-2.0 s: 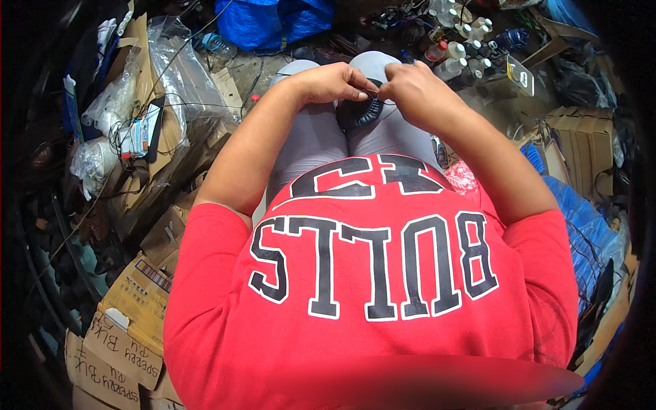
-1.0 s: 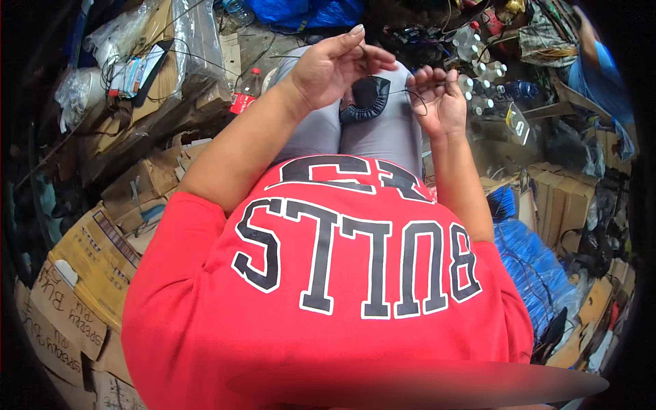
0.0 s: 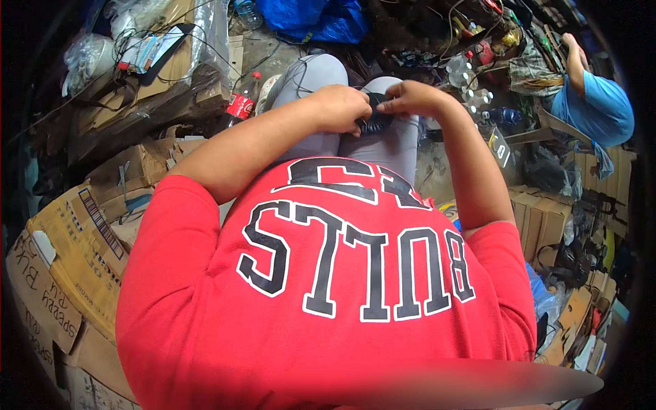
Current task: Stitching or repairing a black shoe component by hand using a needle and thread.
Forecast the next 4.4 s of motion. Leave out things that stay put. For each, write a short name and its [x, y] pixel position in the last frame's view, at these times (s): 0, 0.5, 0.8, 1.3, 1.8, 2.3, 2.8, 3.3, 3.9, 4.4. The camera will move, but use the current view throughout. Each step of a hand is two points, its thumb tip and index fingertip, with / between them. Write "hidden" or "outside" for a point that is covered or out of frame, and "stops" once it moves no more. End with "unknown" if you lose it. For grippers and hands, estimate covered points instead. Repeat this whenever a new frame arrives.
black thread: [301, 76] [301, 76] [301, 76] [401, 125] [394, 128] [396, 134] stops
sewing needle: hidden hidden hidden [425, 123] [394, 123] [390, 122] [392, 123] [387, 116] stops
left hand: [353, 134]/[361, 120] [367, 139]/[368, 124] [389, 108]/[389, 101] [387, 113]/[385, 109] [379, 113]/[388, 112] [381, 113]/[390, 113] [387, 116]/[395, 116] [370, 86]/[387, 90] [364, 106]/[376, 104] [362, 106]/[375, 107]
right hand: [377, 111]/[388, 112] [393, 112]/[399, 122] [390, 116]/[397, 129] [426, 138]/[429, 152] [408, 133]/[402, 125] [400, 135]/[398, 126] [405, 134]/[398, 125] [399, 130]/[398, 120] [403, 135]/[394, 123] [403, 128]/[393, 121]

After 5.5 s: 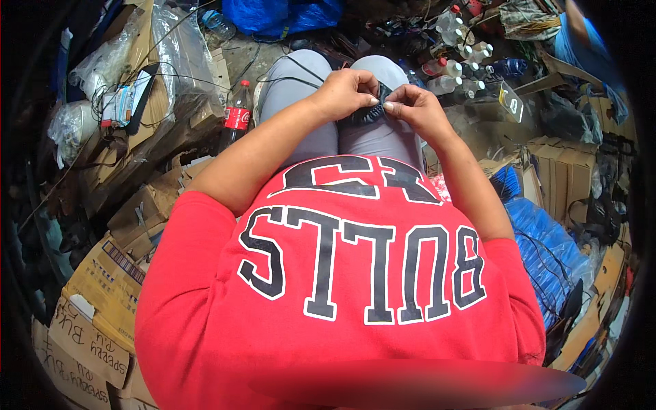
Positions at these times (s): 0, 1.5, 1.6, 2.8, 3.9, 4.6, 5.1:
black leather shoe upper: [369, 109] [353, 96] [353, 96] [353, 96] [359, 104] [363, 105] [359, 99]
black thread: [302, 74] [380, 100] [384, 97] [311, 74] [387, 102] [395, 109] [385, 98]
sewing needle: hidden hidden hidden hidden [382, 98] [390, 103] [355, 95]
left hand: [374, 102]/[375, 97] [321, 87]/[323, 89] [276, 84]/[280, 84] unknown
right hand: [386, 108]/[387, 103] [417, 104]/[412, 105] [447, 112]/[447, 113] [559, 184]/[562, 182] [395, 107]/[391, 99] [403, 108]/[399, 99] [397, 105]/[405, 114]

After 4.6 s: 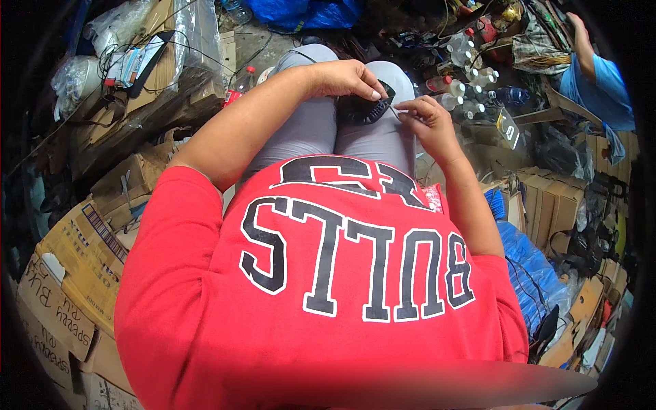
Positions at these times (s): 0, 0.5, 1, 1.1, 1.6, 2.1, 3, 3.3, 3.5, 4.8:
black thread: [396, 115] [388, 103] [402, 106] [402, 105] [394, 109] [393, 122] [400, 110] [407, 96] [412, 106] [401, 120]
sewing needle: [392, 109] [359, 95] hidden hidden hidden hidden hidden hidden hidden hidden
sewing needle: hidden hidden hidden [398, 93] [383, 102] [384, 108] [363, 101] hidden hidden hidden
left hand: [380, 101]/[384, 99] [346, 97]/[334, 95] [354, 77]/[364, 59] [375, 94]/[379, 84] [379, 99]/[379, 96] [374, 106]/[385, 103] [346, 97]/[348, 84] [321, 42]/[329, 47] [343, 27]/[353, 46] [390, 101]/[386, 96]
right hand: [403, 115]/[401, 106] [398, 111]/[405, 121] [423, 99]/[416, 87] [411, 99]/[405, 89] [394, 110]/[392, 102] [402, 118]/[393, 112] [405, 107]/[400, 108] [447, 83]/[432, 83] [455, 82]/[443, 88] [433, 126]/[445, 136]

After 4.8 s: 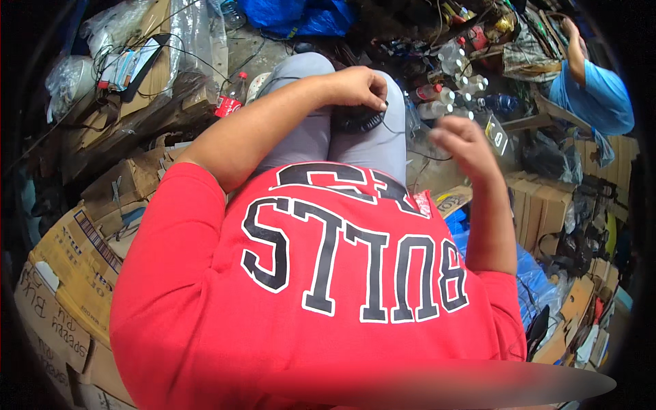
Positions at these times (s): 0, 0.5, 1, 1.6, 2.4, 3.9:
black thread: [394, 130] [388, 127] [387, 127] [389, 126] [391, 130] [311, 110]
right hand: [425, 137]/[436, 146] [398, 123]/[392, 116] [390, 127]/[388, 118] [395, 123]/[392, 118] [398, 132]/[393, 120] [388, 126]/[384, 114]

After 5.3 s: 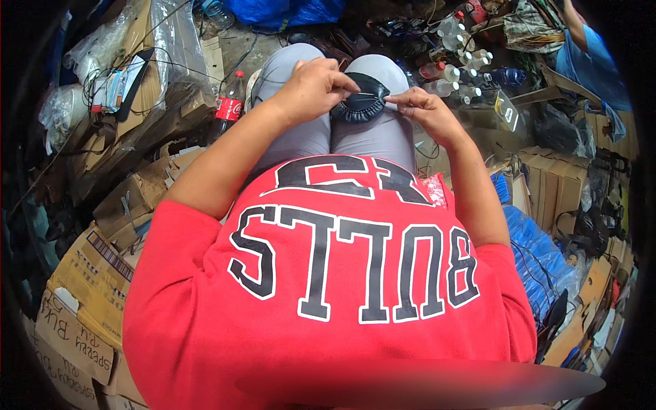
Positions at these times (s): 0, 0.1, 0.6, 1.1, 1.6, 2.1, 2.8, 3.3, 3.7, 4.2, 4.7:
black thread: [269, 84] [266, 92] [271, 87] [271, 87] [272, 82] [275, 91] [271, 80] [396, 109] [401, 107] [376, 97] [299, 85]
sewing needle: [364, 96] [358, 101] [371, 94] [373, 95] hidden hidden [389, 98] [401, 104] hidden hidden hidden
sewing needle: [381, 98] [382, 100] [382, 99] [383, 100] [380, 98] [373, 93] [366, 93] hidden hidden hidden [280, 29]
left hand: [346, 95]/[356, 92] [342, 101]/[350, 97] [347, 90]/[363, 88] [349, 92]/[364, 91] [362, 93]/[373, 91] [361, 98]/[365, 90] [355, 92]/[356, 88] [365, 93]/[369, 91] [370, 96]/[371, 93] [343, 95]/[345, 94] [246, 31]/[255, 30]
right hand: [401, 113]/[387, 102] [399, 118]/[386, 104] [401, 109]/[387, 101] [403, 110]/[387, 101] [398, 112]/[384, 98] [389, 108]/[382, 94] [394, 103]/[398, 104] [408, 116]/[411, 119] [434, 88]/[437, 84] [396, 106]/[389, 103] [442, 52]/[429, 55]

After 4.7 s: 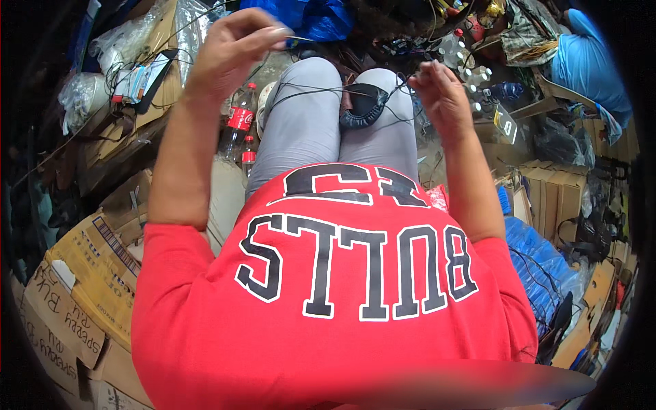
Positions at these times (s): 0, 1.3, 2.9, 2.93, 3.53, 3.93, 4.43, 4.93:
black leather shoe upper: [362, 106] [362, 106] [364, 111] [364, 112] [362, 122] [360, 123] [359, 111] [359, 111]
black thread: [313, 90] [384, 107] [289, 74] [289, 74] [293, 75] [296, 76] [390, 112] [393, 112]
sewing needle: [299, 38] [358, 100] hidden hidden hidden hidden hidden hidden
left hand: [271, 37]/[278, 37] [346, 94]/[338, 98] [373, 107]/[379, 106] [373, 108]/[379, 106] [372, 113]/[384, 109] [372, 115]/[377, 108] [305, 108]/[298, 105] [305, 37]/[299, 65]
right hand: [439, 64]/[428, 67] [395, 115]/[398, 124] [393, 119]/[389, 111] [394, 119]/[390, 112] [395, 122]/[387, 119] [386, 124]/[385, 120] [397, 115]/[406, 112] [447, 91]/[442, 117]

